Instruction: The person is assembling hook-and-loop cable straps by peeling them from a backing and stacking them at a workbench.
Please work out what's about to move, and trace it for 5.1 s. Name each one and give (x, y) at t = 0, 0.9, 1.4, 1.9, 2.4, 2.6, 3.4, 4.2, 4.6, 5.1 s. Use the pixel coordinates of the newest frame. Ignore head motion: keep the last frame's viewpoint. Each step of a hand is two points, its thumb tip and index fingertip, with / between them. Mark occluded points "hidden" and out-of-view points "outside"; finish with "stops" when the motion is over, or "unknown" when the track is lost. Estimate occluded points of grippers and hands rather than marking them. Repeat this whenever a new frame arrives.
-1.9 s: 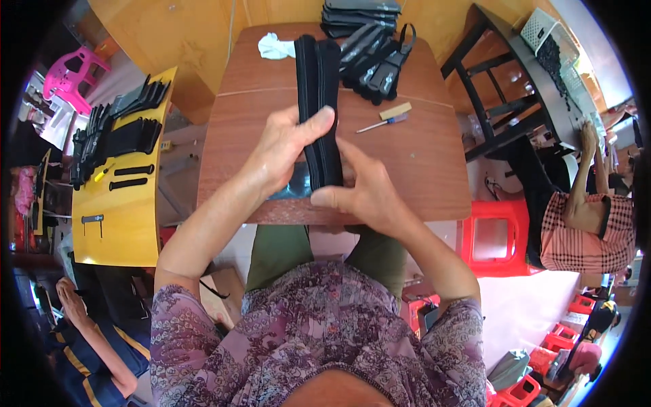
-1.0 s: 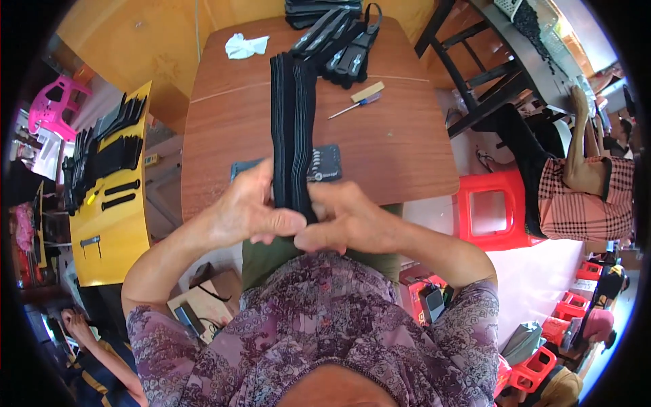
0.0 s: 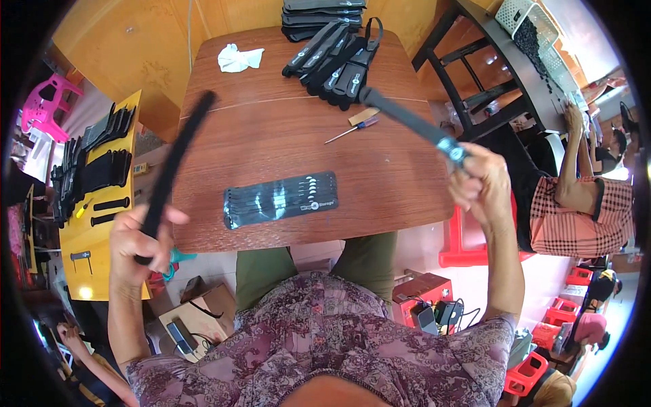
thick bundle of black straps: (173, 168) (192, 157) (223, 137) (277, 164) (308, 207) (290, 204) (262, 216) (257, 221) (246, 205) (237, 197)
thin bunch of black straps: (417, 124) (387, 73) (381, 61) (375, 82) stops
single gray logo strap with buckle: hidden hidden hidden hidden (305, 202) (290, 197) (262, 211) (260, 217) (249, 202) (241, 194)
left hand: (154, 248)/(178, 217) (190, 217)/(211, 180) (223, 201)/(244, 165) (236, 180)/(284, 201) (284, 248)/(279, 231) (250, 238)/(248, 198) (260, 208)/(271, 201) (266, 224)/(268, 206) (275, 237)/(265, 205) (260, 226)/(258, 201)
right hand: (468, 160)/(444, 152) (377, 90)/(390, 93) (371, 83)/(380, 85) (341, 110)/(326, 123) (345, 167)/(332, 157) (357, 180)/(348, 167) (316, 256)/(311, 240) (305, 261)/(295, 250) (304, 254)/(299, 245) (347, 137)/(346, 130)

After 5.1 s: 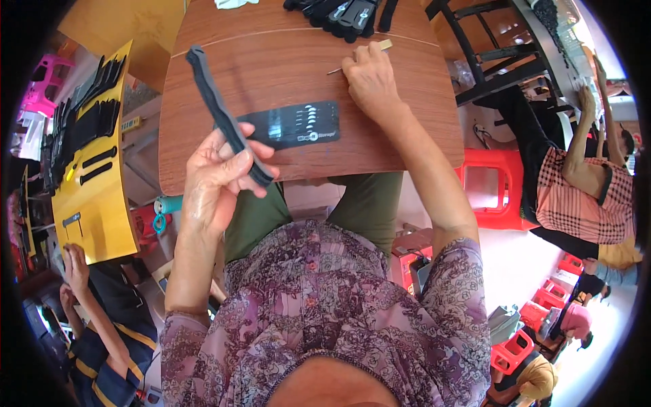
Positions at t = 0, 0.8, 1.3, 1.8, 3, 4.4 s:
thick bundle of black straps: (226, 120) (229, 115) (231, 121) (232, 119) (232, 116) (261, 102)
blue-handled screwdriver: (351, 66) (315, 112) (297, 157) (289, 163) hidden (295, 150)
single gray logo strap with buckle: (230, 117) (233, 111) (235, 117) (237, 115) (237, 112) (265, 100)
left hand: (249, 151)/(250, 126) (246, 128)/(252, 116) (236, 128)/(252, 120) (231, 130)/(254, 116) (256, 141)/(258, 120) (280, 146)/(274, 116)
right hand: (352, 70)/(351, 63) (326, 123)/(320, 110) (317, 172)/(294, 147) (321, 176)/(283, 148) (323, 181)/(277, 141) (303, 158)/(283, 139)

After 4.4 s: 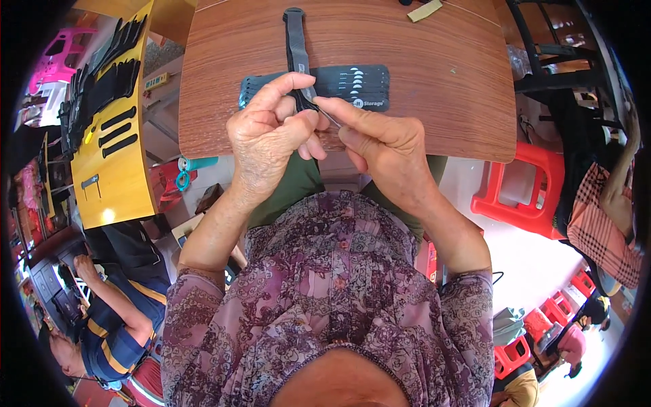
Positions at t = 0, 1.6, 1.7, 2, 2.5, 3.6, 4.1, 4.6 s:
thick bundle of black straps: (296, 61) (303, 64) (307, 69) (310, 70) (312, 80) (320, 83) (291, 44) (310, 42)
blue-handled screwdriver: (334, 121) hidden hidden (357, 101) (370, 95) (369, 103) hidden hidden
single gray logo strap with buckle: (300, 59) (312, 61) (316, 66) (317, 67) (321, 76) (326, 78) (302, 45) (320, 40)
left hand: (316, 114)/(310, 78) (308, 135)/(316, 85) (310, 137)/(315, 88) (305, 124)/(294, 74) (302, 138)/(295, 74) (295, 161)/(318, 142) (310, 136)/(319, 116) (312, 140)/(317, 140)
right hand: (342, 131)/(320, 107) (319, 129)/(321, 123) (319, 128)/(320, 122) (311, 115)/(322, 114) (312, 124)/(315, 126) (315, 151)/(320, 152) (303, 165)/(323, 139) (303, 170)/(330, 140)

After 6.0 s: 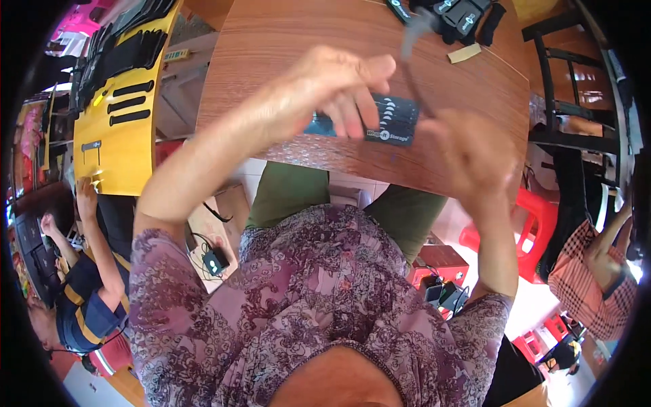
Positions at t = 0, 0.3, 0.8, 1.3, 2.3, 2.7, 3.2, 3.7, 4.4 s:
single gray logo strap with buckle: (409, 69) (312, 103) (201, 127) (257, 168) (267, 146) (269, 143) (271, 142) (269, 139) (266, 138)
left hand: (393, 60)/(381, 94) (329, 55)/(338, 85) (218, 92)/(234, 107) (251, 163)/(266, 134) (261, 147)/(272, 119) (263, 144)/(274, 111) (265, 141)/(274, 109) (265, 137)/(276, 99) (263, 141)/(276, 94)
right hand: (422, 127)/(440, 118) (383, 168)/(403, 140) (415, 63)/(432, 63) (418, 64)/(427, 53) (426, 130)/(427, 122) stops

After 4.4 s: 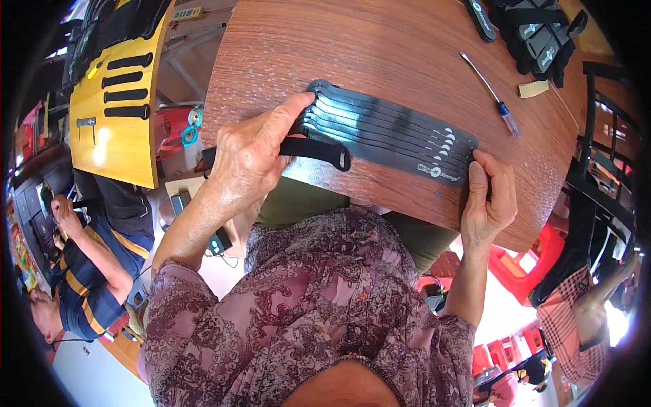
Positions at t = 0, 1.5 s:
single gray logo strap with buckle: (291, 148) (348, 177)
left hand: (285, 147)/(310, 95) (287, 136)/(299, 130)
right hand: (476, 163)/(480, 155) (421, 213)/(415, 202)

